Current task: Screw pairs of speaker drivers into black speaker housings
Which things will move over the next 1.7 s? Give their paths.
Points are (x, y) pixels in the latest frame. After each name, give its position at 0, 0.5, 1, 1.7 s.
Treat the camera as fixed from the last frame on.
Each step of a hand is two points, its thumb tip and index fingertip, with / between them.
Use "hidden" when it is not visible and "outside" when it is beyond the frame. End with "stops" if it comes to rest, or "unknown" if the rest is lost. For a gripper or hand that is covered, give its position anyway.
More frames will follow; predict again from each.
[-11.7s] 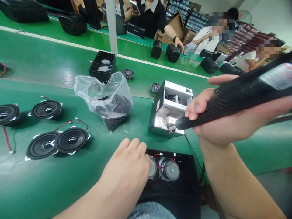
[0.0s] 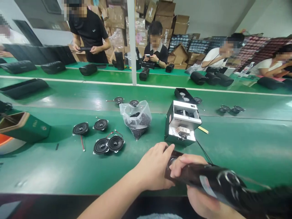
black speaker housing with two drivers: (176, 163) hidden hidden (109, 92)

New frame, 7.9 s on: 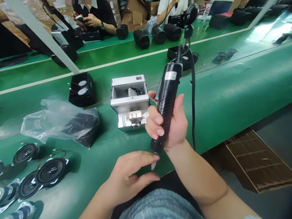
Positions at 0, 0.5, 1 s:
left hand: (159, 175)/(159, 160) (156, 169)/(156, 159) (156, 171)/(151, 159)

